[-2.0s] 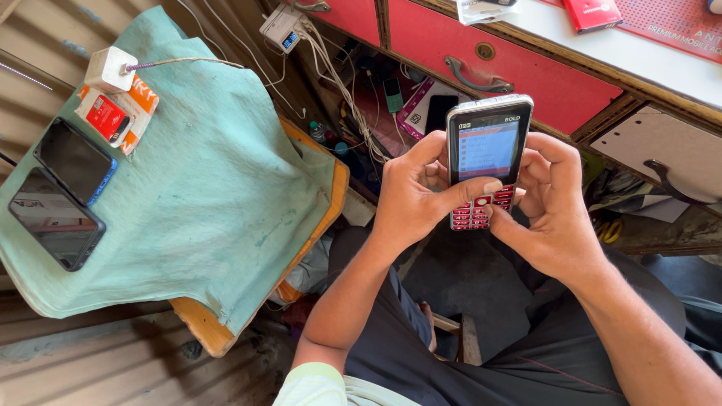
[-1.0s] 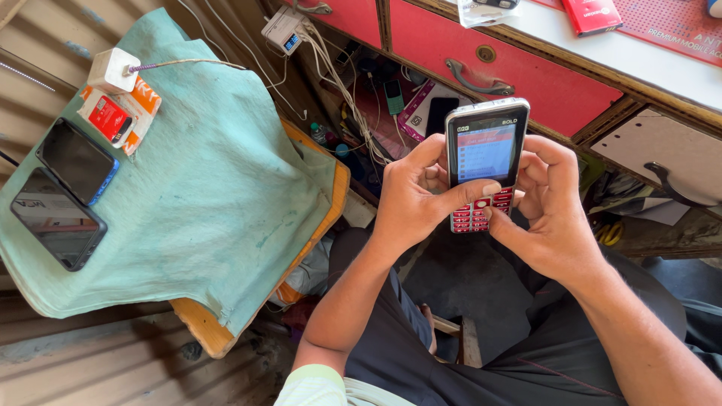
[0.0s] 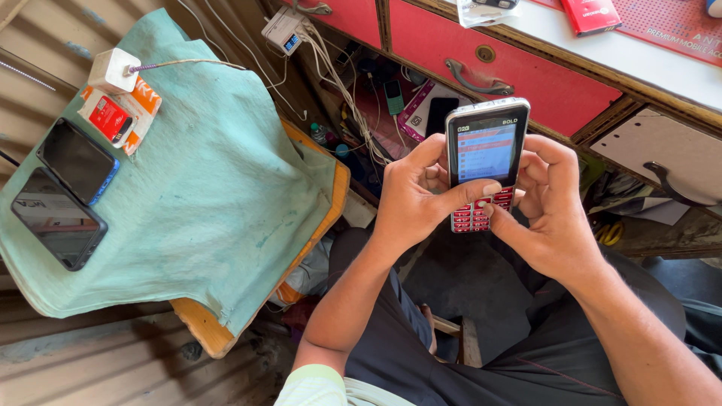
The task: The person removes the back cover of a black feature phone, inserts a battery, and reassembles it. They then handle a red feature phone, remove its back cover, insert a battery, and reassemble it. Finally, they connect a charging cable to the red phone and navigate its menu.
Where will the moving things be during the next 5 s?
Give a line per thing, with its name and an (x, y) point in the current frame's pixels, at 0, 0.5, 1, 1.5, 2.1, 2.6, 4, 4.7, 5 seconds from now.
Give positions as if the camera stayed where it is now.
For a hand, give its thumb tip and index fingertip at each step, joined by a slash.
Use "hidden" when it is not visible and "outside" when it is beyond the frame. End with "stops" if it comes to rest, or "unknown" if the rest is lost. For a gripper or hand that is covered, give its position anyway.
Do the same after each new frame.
red keypad feature phone with black back: (484, 166) (485, 168) (485, 167) (483, 165) (484, 165) (479, 164) (462, 187) (459, 332) (490, 214)
left hand: (491, 185)/(480, 145) (492, 188)/(481, 149) (492, 186)/(481, 148) (490, 185)/(479, 147) (490, 185)/(480, 147) (486, 183)/(473, 146) (471, 201)/(461, 173) (448, 319)/(450, 320) (450, 250)/(457, 273)
right hand: (492, 210)/(521, 141) (490, 209)/(523, 143) (490, 208)/(522, 143) (492, 206)/(520, 140) (491, 199)/(518, 141) (492, 204)/(513, 138) (466, 216)/(490, 157) (440, 342)/(478, 312) (467, 232)/(516, 197)

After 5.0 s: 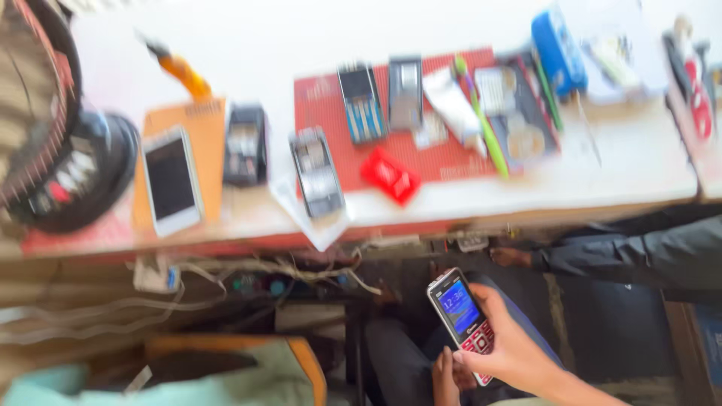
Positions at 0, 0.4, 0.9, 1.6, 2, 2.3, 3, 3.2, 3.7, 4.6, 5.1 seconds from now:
red keypad feature phone with black back: (465, 324) (527, 58) (498, 50) (564, 39) (511, 47) (511, 61) (525, 30) stops
red phone battery: (390, 176) (390, 176) (390, 176) (390, 176) (390, 176) (390, 176) (390, 176) (395, 189) (340, 121) outside hidden
left hand: (444, 332)/(462, 343) (398, 309)/(409, 320) (351, 273)/(352, 272) (296, 271)/(303, 284) (290, 287)/(295, 303) (299, 284)/(302, 299) (312, 319)/(307, 324) (290, 313)/(294, 310) (336, 141)/(323, 80) unknown
right hand: (461, 354)/(469, 291) (499, 126)/(550, 44) (489, 114)/(517, 60) (554, 111)/(591, 63) (523, 119)/(522, 71) (511, 132)/(523, 80) (398, 217)/(427, 165) (397, 212)/(428, 182) (349, 172)/(349, 95) outside outside

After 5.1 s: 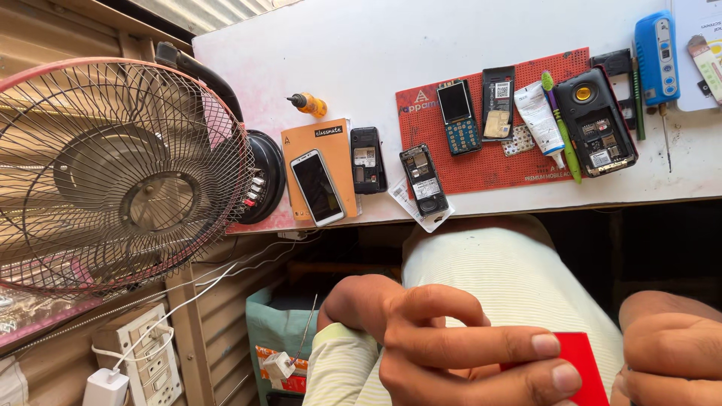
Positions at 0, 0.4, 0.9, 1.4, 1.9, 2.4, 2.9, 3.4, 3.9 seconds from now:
red phone battery: (561, 369) (562, 370) (564, 362) (537, 167) (534, 140) (539, 154) (585, 153) (616, 137) (612, 131)
left hand: (543, 354)/(558, 381) (542, 357)/(556, 382) (556, 373)/(564, 379) (521, 170)/(518, 149) (512, 178)/(507, 149) (495, 179)/(494, 169) (500, 259)/(507, 242) (505, 263)/(514, 247) (502, 273)/(518, 250)
right hand: (601, 362)/(631, 374) (602, 366)/(636, 379) (593, 360)/(613, 358) (522, 168)/(540, 147) (530, 138)/(533, 124) (513, 162)/(516, 142) (562, 163)/(569, 149) (609, 146)/(630, 133) (622, 138)/(636, 124)

